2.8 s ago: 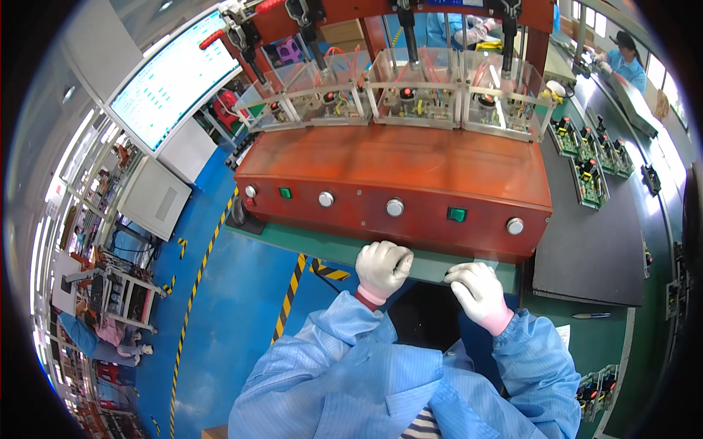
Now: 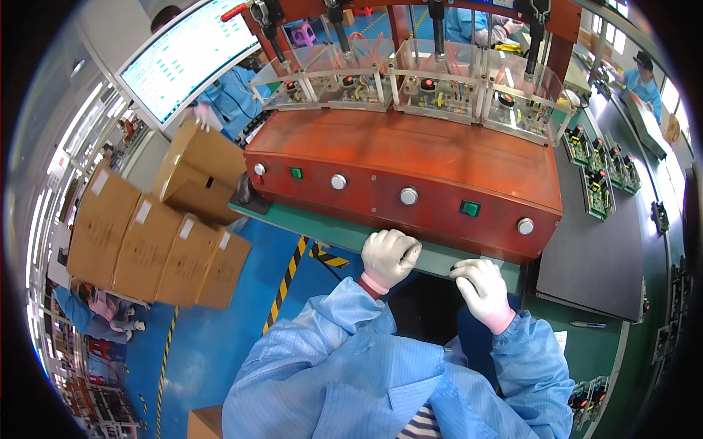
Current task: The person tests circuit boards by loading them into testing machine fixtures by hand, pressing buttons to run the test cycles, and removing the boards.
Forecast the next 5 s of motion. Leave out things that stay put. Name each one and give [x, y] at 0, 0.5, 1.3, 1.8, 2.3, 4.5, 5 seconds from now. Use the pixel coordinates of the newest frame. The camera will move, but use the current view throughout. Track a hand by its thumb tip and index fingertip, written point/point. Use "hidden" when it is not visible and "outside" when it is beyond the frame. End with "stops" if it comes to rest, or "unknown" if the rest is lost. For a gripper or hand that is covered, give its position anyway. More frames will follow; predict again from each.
right hand: [460, 281]/[455, 278] [461, 282]/[456, 278] [458, 281]/[453, 276] [458, 282]/[454, 266] [463, 284]/[460, 262] unknown

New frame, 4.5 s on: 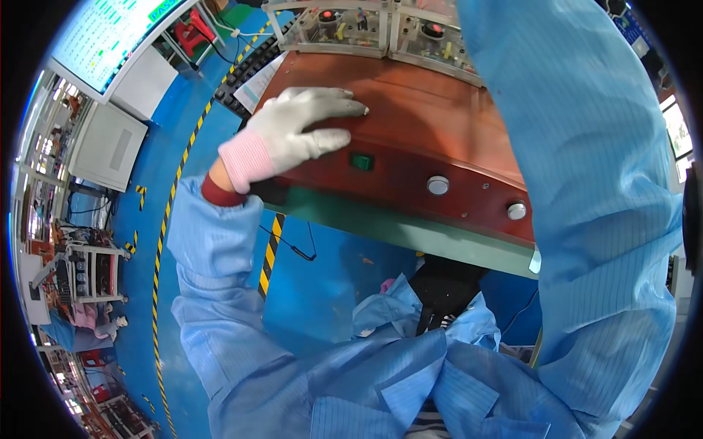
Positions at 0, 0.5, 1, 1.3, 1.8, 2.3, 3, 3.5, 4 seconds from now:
green circuit board in metal tray: [338, 25] [338, 25] [343, 41] [303, 87] [461, 123] [620, 328] [625, 333] hidden hidden
green circuit board in metal tray: [623, 209] [623, 209] [623, 209] [623, 209] [623, 209] [623, 209] [614, 192] [595, 173] [313, 64]
clear fixture cover with red-handled toggle clamp: [324, 9] outside outside outside stops
left hand: [344, 162]/[355, 105] [360, 157]/[363, 104] [356, 96]/[348, 62] [355, 163]/[343, 123] [379, 289]/[380, 260] [449, 282]/[444, 263] [445, 286]/[450, 270] [403, 208]/[406, 172] [305, 110]/[300, 81]

